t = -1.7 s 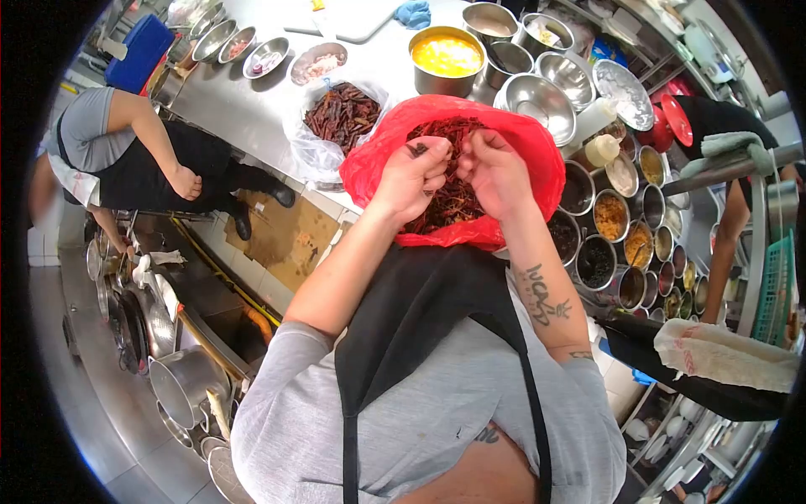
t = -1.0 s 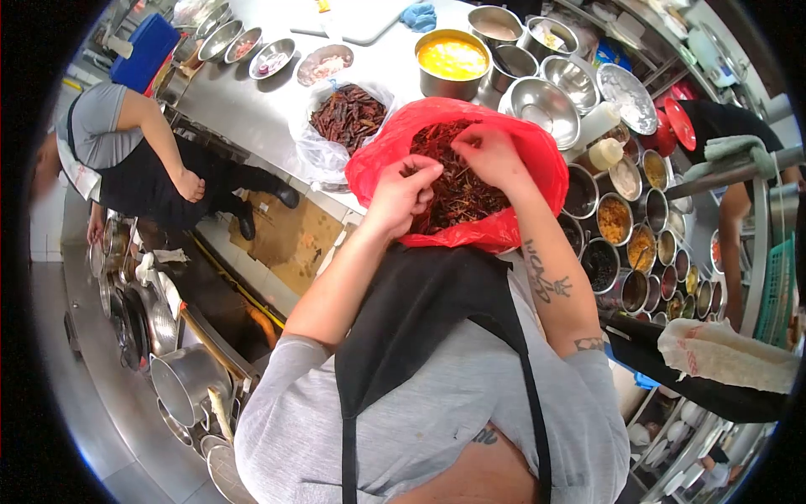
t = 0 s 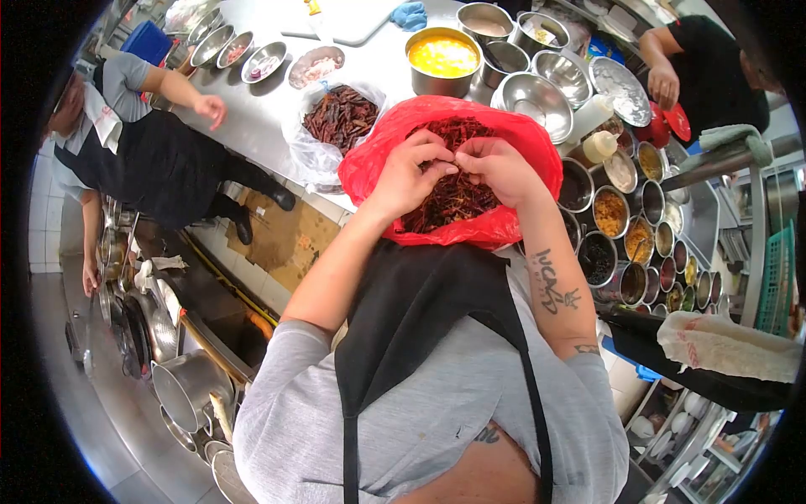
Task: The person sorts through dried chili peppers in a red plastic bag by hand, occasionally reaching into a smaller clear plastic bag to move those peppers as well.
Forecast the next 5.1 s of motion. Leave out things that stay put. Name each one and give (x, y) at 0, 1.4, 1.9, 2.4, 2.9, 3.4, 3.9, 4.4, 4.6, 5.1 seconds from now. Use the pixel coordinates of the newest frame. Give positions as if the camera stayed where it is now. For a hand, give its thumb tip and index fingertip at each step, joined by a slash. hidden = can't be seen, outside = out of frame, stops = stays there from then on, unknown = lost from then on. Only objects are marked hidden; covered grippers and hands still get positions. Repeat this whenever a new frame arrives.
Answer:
handful of dried chili peppers: (427, 165) (428, 159) (418, 153) (416, 172) (418, 171) (421, 173) (404, 162) (415, 162) (411, 163) (426, 175)
left hand: (449, 168)/(450, 158) (461, 164)/(456, 164) (445, 146)/(444, 152) (416, 142)/(422, 153) (445, 178)/(441, 172) (450, 174)/(448, 179) (432, 156)/(427, 166) (434, 154)/(437, 170) (434, 153)/(431, 172) (442, 184)/(437, 177)
right hand: (458, 155)/(456, 161) (461, 166)/(461, 160) (458, 163)/(460, 161) (458, 157)/(457, 153) (466, 188)/(464, 182) (468, 174)/(465, 172) (464, 185)/(465, 182) (448, 173)/(447, 176) (458, 157)/(456, 152) (468, 156)/(467, 149)

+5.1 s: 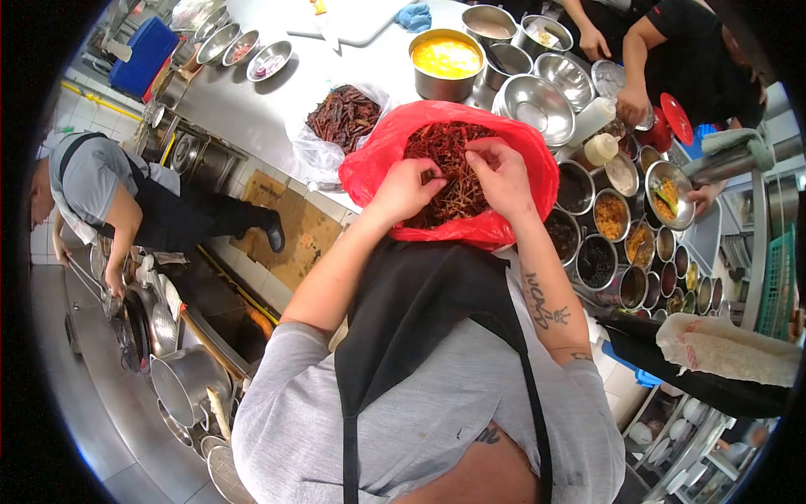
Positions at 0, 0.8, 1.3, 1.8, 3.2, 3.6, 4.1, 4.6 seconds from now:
handful of dried chili peppers: (427, 175) (422, 161) (422, 159) (416, 160) (416, 151) (406, 165) (406, 157) (424, 168)
left hand: (442, 184)/(438, 176) (445, 158)/(446, 163) (439, 153)/(444, 162) (436, 154)/(440, 167) (442, 146)/(449, 155) (416, 139)/(413, 155) (433, 155)/(435, 157) (449, 172)/(450, 167)
right hand: (469, 156)/(467, 150) (452, 176)/(454, 178) (458, 170)/(461, 171) (449, 179)/(450, 180) (461, 156)/(460, 157) (439, 190)/(433, 180) (450, 175)/(455, 170) (457, 172)/(458, 168)

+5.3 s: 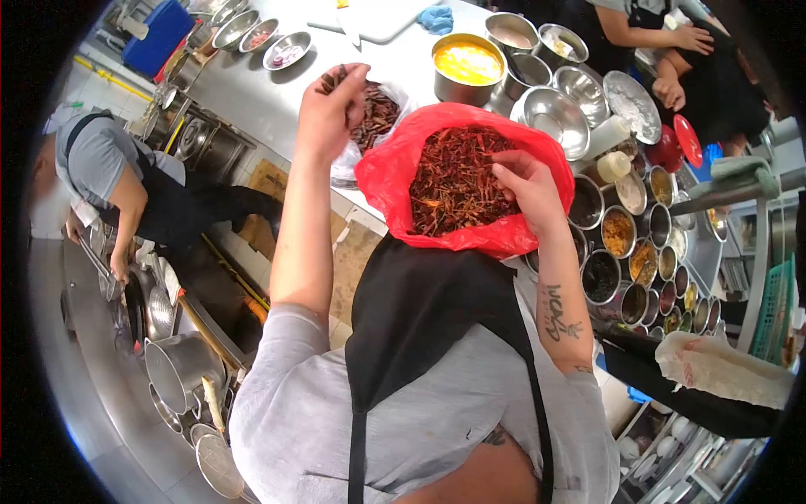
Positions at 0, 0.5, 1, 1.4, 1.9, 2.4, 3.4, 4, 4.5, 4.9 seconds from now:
handful of dried chili peppers: (335, 82) (363, 106) hidden hidden hidden hidden hidden hidden hidden hidden
small bunch of dried chili peppers: hidden hidden hidden hidden hidden (473, 187) (466, 181) (441, 179) (448, 174) (449, 158)
left hand: (361, 70)/(367, 72) (402, 133)/(399, 107) (407, 81)/(399, 67) (471, 143)/(474, 131) (468, 195)/(464, 188) (474, 196)/(472, 187) (467, 188)/(473, 178) (441, 184)/(442, 173) (462, 183)/(462, 180) (460, 155)/(465, 157)
right hand: (495, 167)/(493, 162) (478, 180)/(478, 172) (484, 227)/(465, 166) (471, 182)/(468, 144) (501, 183)/(498, 169) (499, 187)/(498, 181) (482, 182)/(483, 179) (478, 184)/(474, 178) (475, 184)/(474, 180) (489, 167)/(489, 155)

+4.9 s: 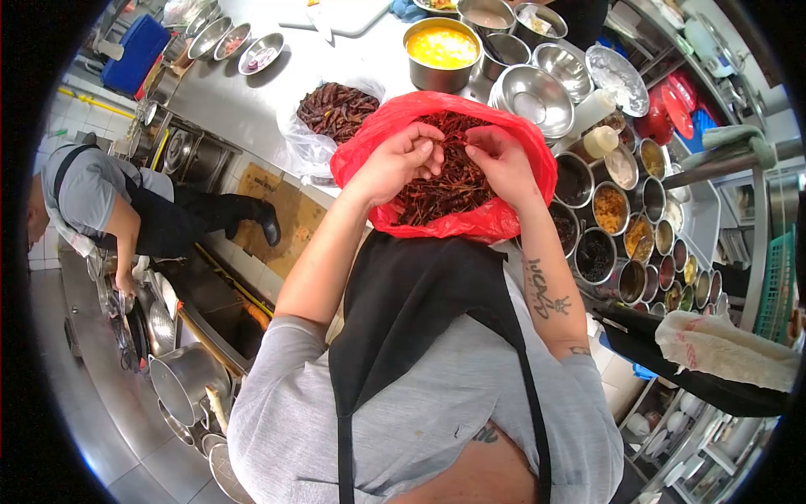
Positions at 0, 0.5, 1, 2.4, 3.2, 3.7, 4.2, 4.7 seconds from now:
small bunch of dried chili peppers: (424, 146) (431, 151) (422, 138) (417, 159) (437, 159) (416, 153) stops
left hand: (435, 142)/(440, 143) (447, 158)/(445, 154) (443, 128)/(449, 131) (436, 157)/(436, 161) (449, 161)/(445, 153) (435, 150)/(435, 154) (444, 152)/(443, 153) (424, 130)/(430, 136)
right hand: (468, 151)/(467, 139) (468, 152)/(468, 145) (460, 155)/(460, 152) (461, 166)/(464, 160) (455, 152)/(456, 155) (468, 147)/(474, 138) (454, 166)/(458, 160) (466, 141)/(466, 140)

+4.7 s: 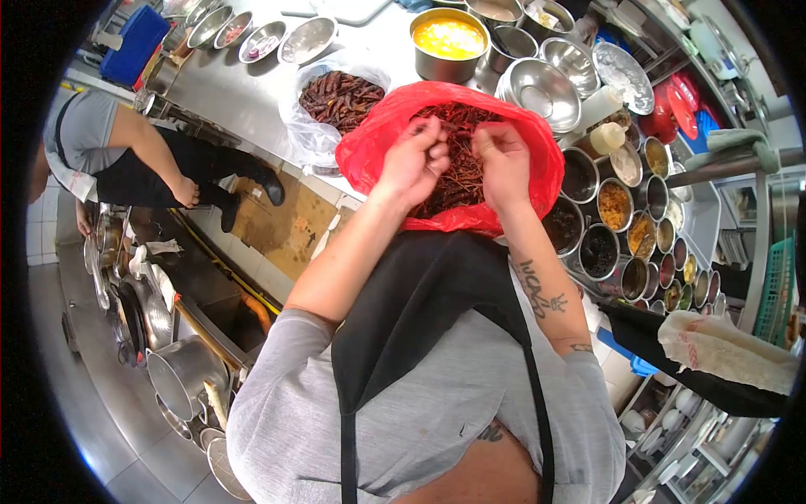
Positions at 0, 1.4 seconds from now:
left hand: (433, 120)/(439, 126) (443, 131)/(447, 147)
right hand: (475, 133)/(474, 132) (457, 163)/(460, 164)

